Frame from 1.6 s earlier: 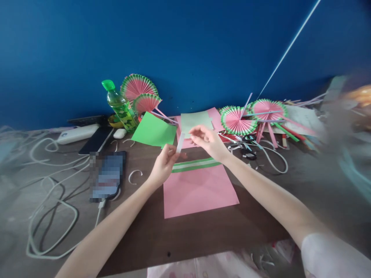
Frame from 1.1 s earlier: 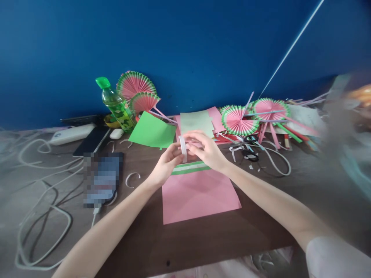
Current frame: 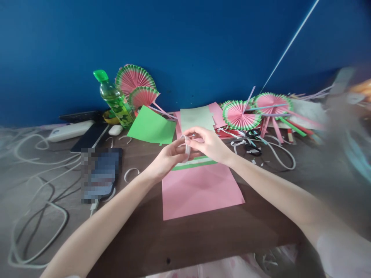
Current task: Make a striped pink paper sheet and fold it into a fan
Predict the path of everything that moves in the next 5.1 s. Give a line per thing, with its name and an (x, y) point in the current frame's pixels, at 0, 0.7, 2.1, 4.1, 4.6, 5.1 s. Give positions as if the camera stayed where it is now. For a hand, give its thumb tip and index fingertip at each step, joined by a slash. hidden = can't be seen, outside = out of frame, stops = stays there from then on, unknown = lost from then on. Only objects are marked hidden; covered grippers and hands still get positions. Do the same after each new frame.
white double-sided tape roll: (187, 148) (187, 146) (189, 152) hidden (151, 160) (151, 160)
piece of white tape: hidden hidden (190, 140) (179, 151) (176, 150) (176, 156)
left hand: (190, 156)/(192, 138) (190, 155)/(192, 140) (183, 152)/(192, 155) unknown
right hand: (186, 142)/(184, 138) (190, 134)/(195, 134) (197, 127)/(201, 119) (190, 139)/(190, 135) (188, 140)/(191, 137) (186, 148)/(191, 145)

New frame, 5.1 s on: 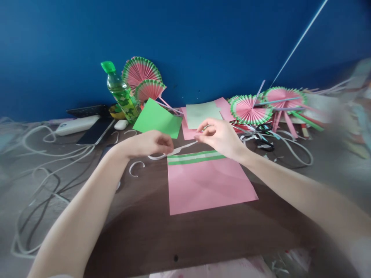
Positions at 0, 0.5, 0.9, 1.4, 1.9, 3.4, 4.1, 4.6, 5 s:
piece of white tape: (184, 147) (183, 154) (184, 159) (185, 160) (185, 160) (185, 161) stops
left hand: (170, 151)/(170, 154) (170, 157)/(171, 161) (174, 160)/(173, 162) (175, 161)/(172, 163) (175, 161)/(172, 163) (175, 162)/(171, 163) (176, 160)/(170, 164) (176, 162)/(170, 164) (178, 164)/(168, 164)
right hand: (194, 138)/(199, 135) (196, 149)/(197, 145) (199, 156)/(200, 154) (199, 158)/(199, 156) stops

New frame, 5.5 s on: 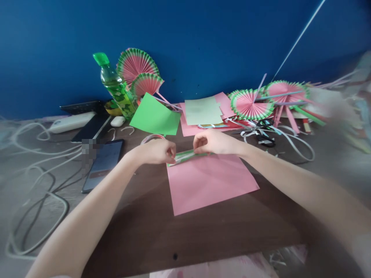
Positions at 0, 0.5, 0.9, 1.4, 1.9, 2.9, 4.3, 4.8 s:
white double-sided tape roll: (153, 141) (153, 142) (153, 142) (153, 142) (152, 141) (155, 140) (186, 135) (180, 133)
pink paper sheet with green edge: (210, 179) (213, 182) (213, 182) (213, 182) (208, 170) (208, 158) stops
green paper strip: (198, 156) (201, 155) (198, 156) (203, 159) (204, 149) (208, 151) (204, 151) (204, 151)
piece of white tape: (184, 158) (180, 160) (186, 159) (187, 161) (187, 151) (189, 151) stops
left hand: (176, 160)/(172, 159) (188, 158)/(186, 160) (187, 162)/(186, 163) (186, 163)/(184, 165) (185, 150)/(179, 156) (163, 145)/(158, 147) (193, 140)/(190, 133) (187, 137)/(186, 130)
right hand: (196, 154)/(197, 152) (195, 152)/(197, 150) (199, 156)/(196, 155) (200, 160)/(201, 159) (201, 149)/(203, 151) (205, 151)/(208, 151) (193, 135)/(186, 133) (193, 133)/(193, 135)

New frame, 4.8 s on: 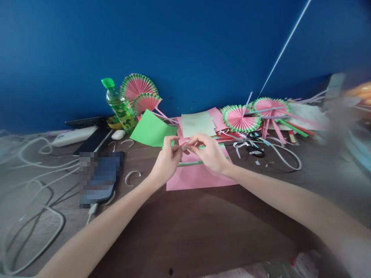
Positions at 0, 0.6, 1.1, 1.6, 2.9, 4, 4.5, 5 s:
white double-sided tape roll: (177, 147) (174, 144) (180, 148) (179, 149) (182, 152) stops
black-handled scissors: (253, 148) (253, 148) (254, 145) (233, 125) (211, 150) (211, 151) (211, 151) (215, 152)
left hand: (183, 150)/(182, 143) (175, 147)/(173, 146) (182, 153)/(180, 151) (182, 151)/(180, 150) (188, 155)/(187, 152) (189, 156)/(188, 152) (189, 158)/(189, 151) (190, 161)/(193, 152)
right hand: (188, 146)/(188, 148) (212, 128)/(212, 127) (255, 148)/(243, 137) (239, 134)/(231, 124) (218, 150)/(210, 150) (219, 150)/(210, 149) (221, 151)/(211, 150) (226, 151)/(217, 152)

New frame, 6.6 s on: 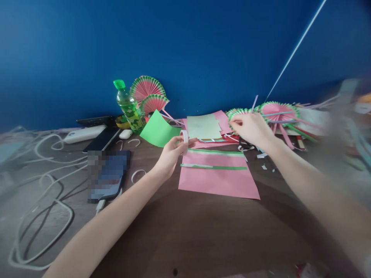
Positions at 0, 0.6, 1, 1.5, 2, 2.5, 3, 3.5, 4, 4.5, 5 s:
white double-sided tape roll: (185, 141) (194, 147) (192, 151) (193, 147) (188, 145) (188, 143) (187, 145) (188, 144) (184, 144) (188, 144) (184, 145)
left hand: (189, 142)/(188, 141) (197, 146)/(195, 145) (192, 143)/(190, 149) (198, 149)/(193, 144) (194, 148)/(192, 140) (196, 151)/(194, 138) (192, 154)/(193, 143) (191, 156)/(197, 144) (187, 146)/(190, 141) (191, 151)/(195, 145) (187, 145)/(191, 140)
right hand: (233, 124)/(228, 128) (198, 147)/(190, 139) (198, 150)/(195, 150) (201, 149)/(198, 151) (198, 156)/(196, 160) (200, 154)/(198, 157) (201, 154)/(198, 156) (199, 157)/(196, 160) (199, 163)/(195, 166) (203, 151)/(201, 153) (200, 157)/(199, 159)

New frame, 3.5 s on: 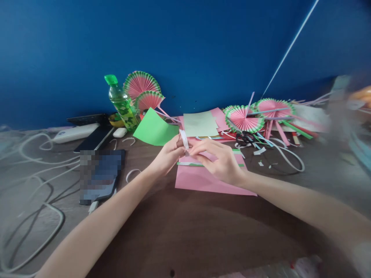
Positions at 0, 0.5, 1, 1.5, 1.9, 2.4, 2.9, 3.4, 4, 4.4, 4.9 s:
white double-sided tape roll: (184, 141) (180, 142) (184, 142) (180, 142) (188, 143) (190, 144) (191, 144) (190, 145) (193, 145) (195, 141) (193, 144)
left hand: (188, 154)/(193, 141) (183, 144)/(186, 138) (187, 149)/(192, 143) (184, 143)/(187, 138) (191, 149)/(196, 143) (188, 145)/(197, 140) (187, 144)/(189, 146) (183, 143)/(181, 148) (188, 144)/(187, 147) (189, 143)/(191, 145) (189, 143)/(190, 147)
right hand: (195, 155)/(193, 158) (195, 161)/(191, 164) (200, 148)/(198, 150) (197, 155)/(196, 157) (207, 128)/(210, 128) (211, 132)/(214, 130) (209, 127)/(212, 126) (207, 134)/(209, 134) (209, 161)/(210, 167) (216, 131)/(219, 131) (209, 163)/(211, 168)

